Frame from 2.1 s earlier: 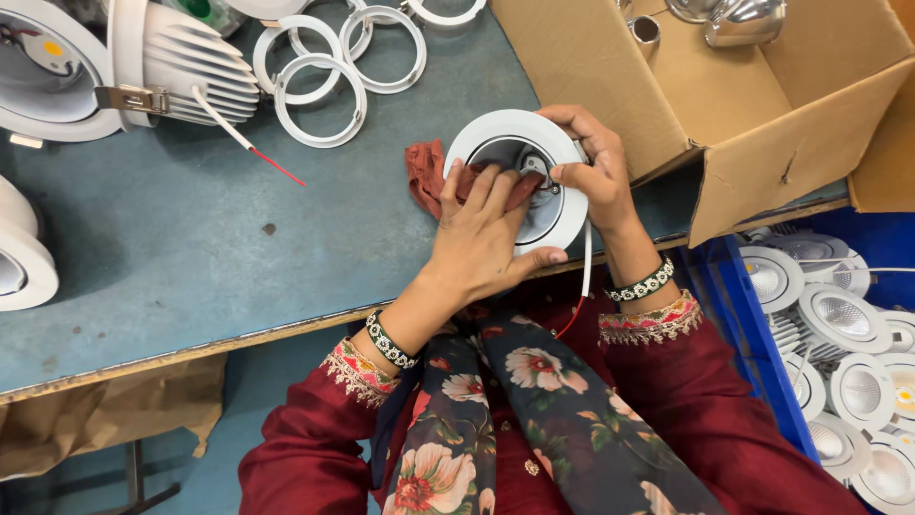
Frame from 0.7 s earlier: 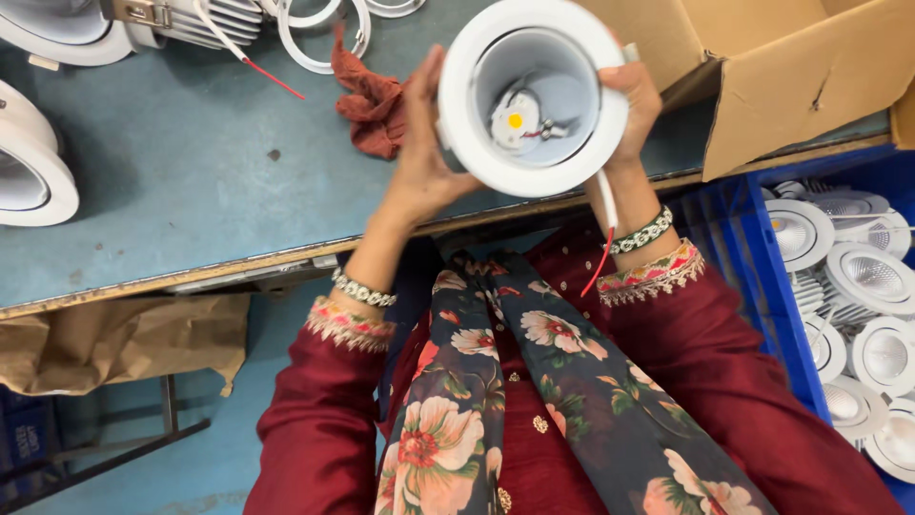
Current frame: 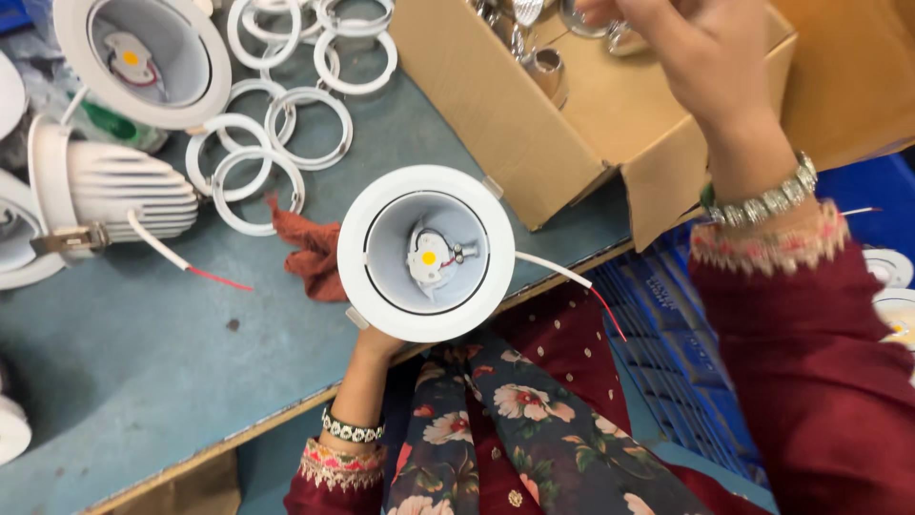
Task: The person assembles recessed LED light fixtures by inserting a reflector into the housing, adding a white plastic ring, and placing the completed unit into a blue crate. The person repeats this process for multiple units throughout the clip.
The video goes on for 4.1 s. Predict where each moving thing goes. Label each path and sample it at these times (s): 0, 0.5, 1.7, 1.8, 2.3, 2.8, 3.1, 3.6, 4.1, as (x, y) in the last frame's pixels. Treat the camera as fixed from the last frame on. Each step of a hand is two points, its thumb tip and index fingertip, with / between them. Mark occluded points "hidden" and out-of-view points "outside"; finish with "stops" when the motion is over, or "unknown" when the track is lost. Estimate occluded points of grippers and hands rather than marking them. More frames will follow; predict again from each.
white LED downlight housing: (426, 253) (435, 252) (442, 239) (443, 239) (452, 243) (452, 240) (452, 245) (451, 246) (458, 252)
silver reflector cup: (545, 72) (540, 73) (407, 249) (400, 249) (418, 255) (422, 249) (424, 255) (423, 258) (436, 262)
right hand: (615, 14)/(597, 8) (547, 108)/(536, 54) (447, 281)/(435, 258) (445, 279)/(431, 269) (475, 292)/(457, 284) (470, 289)/(452, 288) (467, 292)/(432, 265) (467, 295)/(422, 268) (462, 302)/(433, 267)

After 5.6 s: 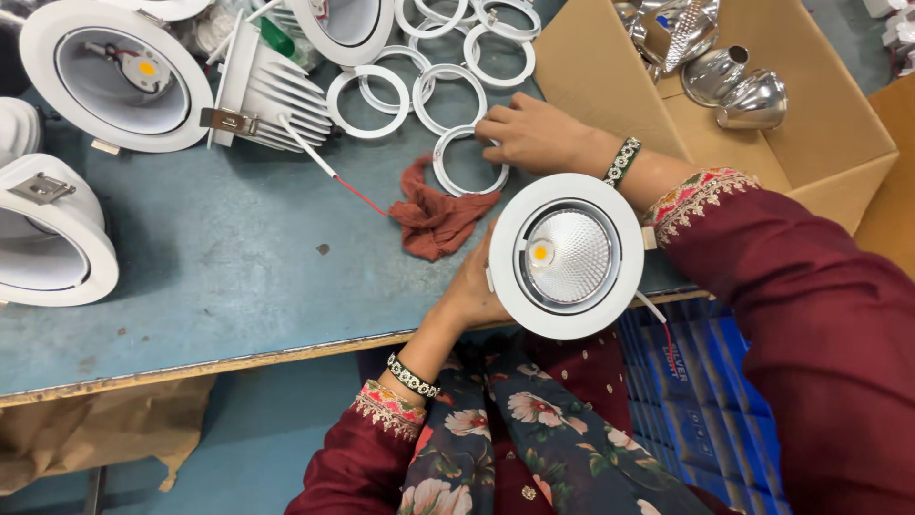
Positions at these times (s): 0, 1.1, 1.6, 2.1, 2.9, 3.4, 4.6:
white LED downlight housing: (566, 256) (549, 262) (538, 260) (528, 260) (522, 263) (554, 258) (569, 253)
silver reflector cup: (566, 256) (550, 262) (539, 260) (530, 260) (524, 261) (557, 258) (570, 254)
white plastic ring: (470, 160) (700, 123) (721, 130) (736, 136) (732, 152) (745, 180) (569, 243)
left hand: (542, 300)/(519, 214) (532, 305)/(524, 251) (521, 303)/(515, 262) (516, 308)/(510, 266) (515, 310)/(509, 261) (534, 304)/(519, 239) (551, 306)/(521, 212)
right hand: (510, 156)/(494, 155) (699, 145)/(692, 92) (678, 158)/(661, 110) (746, 136)/(747, 134) (749, 199)/(701, 124) (708, 253)/(736, 126) (549, 311)/(570, 192)

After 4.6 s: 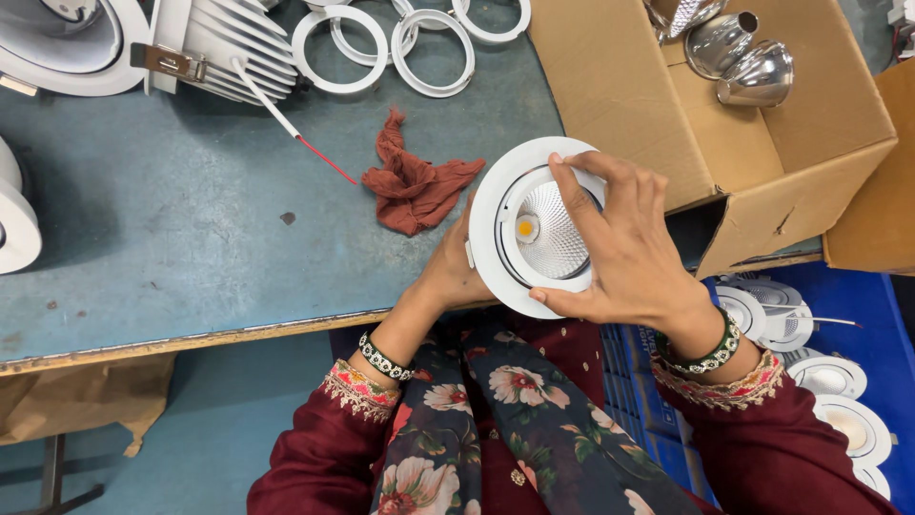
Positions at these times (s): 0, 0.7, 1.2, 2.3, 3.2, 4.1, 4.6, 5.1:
white LED downlight housing: (550, 227) (557, 222) (553, 202) (790, 409) (808, 430) (864, 428) outside outside
red cloth: (415, 183) (415, 183) (415, 183) (415, 183) (415, 183) (415, 183) (410, 197) (470, 155)
silver reflector cup: (552, 229) (527, 234) (506, 208) (748, 417) (797, 432) hidden hidden outside
white plastic ring: (555, 225) (551, 224) (540, 202) (748, 416) (797, 432) hidden hidden outside
white LED downlight housing: (217, 46) (217, 46) (217, 46) (217, 46) (217, 46) (217, 46) (211, 74) (304, 90)
left hand: (530, 283)/(501, 181) (530, 274)/(500, 175) (512, 247)/(493, 193) (657, 339)/(693, 303) (627, 266)/(631, 251) (512, 278)/(506, 236) (225, 86)/(186, 53) (297, 119)/(287, 109)
right hand: (528, 294)/(557, 163) (487, 266)/(524, 137) (488, 247)/(512, 132) (789, 423)/(808, 404) (777, 367)/(783, 370) (597, 254)/(597, 240) (413, 242)/(407, 203) (466, 211)/(480, 177)

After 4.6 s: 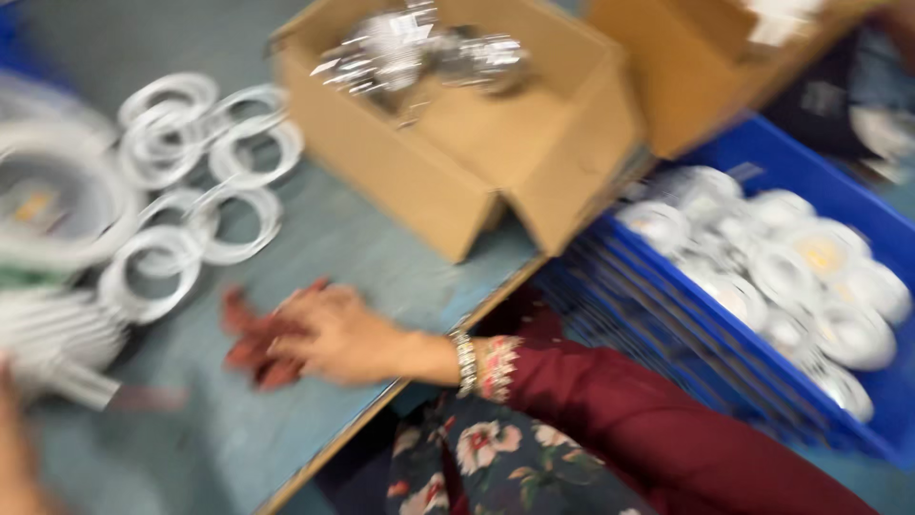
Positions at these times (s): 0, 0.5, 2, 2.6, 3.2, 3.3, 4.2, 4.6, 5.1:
red cloth: (266, 340) (279, 288) (389, 293) (366, 291) hidden hidden hidden (427, 279) (410, 300)
white LED downlight housing: (54, 340) (140, 306) (347, 291) (336, 311) (318, 366) (311, 385) (272, 387) (302, 322) (315, 315)
left hand: (76, 340)/(24, 339) (146, 331)/(128, 331) (368, 331)/(316, 263) (387, 340)/(319, 286) (401, 348)/(331, 288) (400, 360)/(329, 296) (390, 352)/(312, 298) (379, 351)/(313, 287) (380, 347)/(310, 287)
right hand: (296, 371)/(266, 347) (310, 329)/(301, 298) (395, 291)/(412, 284) (379, 322)/(363, 313) (412, 316)/(398, 294) (417, 314)/(400, 301) (407, 311)/(399, 311) (453, 243)/(431, 216) (422, 296)/(413, 274)

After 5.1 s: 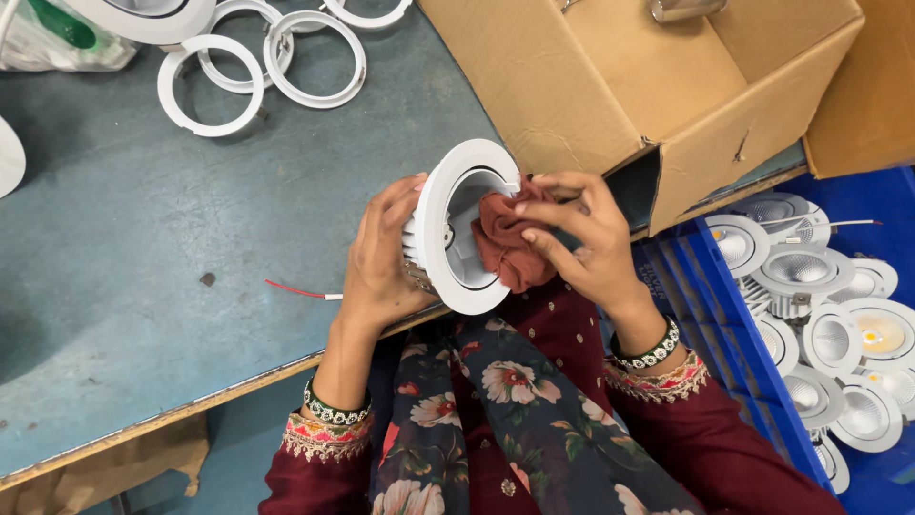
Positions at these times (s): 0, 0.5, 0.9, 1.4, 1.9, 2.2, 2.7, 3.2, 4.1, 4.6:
red cloth: (512, 236) (550, 271) (515, 313) (521, 296) (535, 295) (534, 295) (537, 288) (541, 183) (544, 169) (574, 133)
white LED downlight housing: (463, 227) (472, 226) (471, 225) (471, 226) (476, 227) (476, 228) (471, 229) (480, 228) stops
left hand: (461, 274)/(420, 189) (464, 277)/(425, 190) (466, 270)/(426, 187) (464, 266)/(429, 187) (467, 266)/(433, 189) (467, 267)/(435, 189) (464, 266)/(433, 188) (468, 272)/(438, 188) (469, 262)/(437, 182) (477, 262)/(444, 184)
right hand: (523, 235)/(524, 209) (548, 202)/(566, 200) (476, 246)/(447, 222) (501, 284)/(454, 240) (478, 248)/(450, 223) (483, 253)/(449, 218) (478, 232)/(456, 228) (537, 194)/(529, 183) (522, 164)/(515, 160) outside

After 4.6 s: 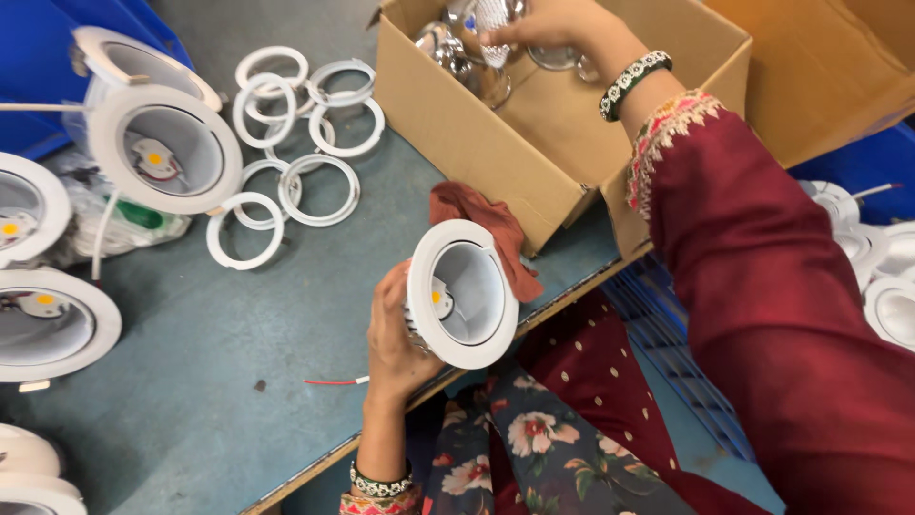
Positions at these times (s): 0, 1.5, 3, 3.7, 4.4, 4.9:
silver reflector cup: (588, 66) hidden (460, 290) stops

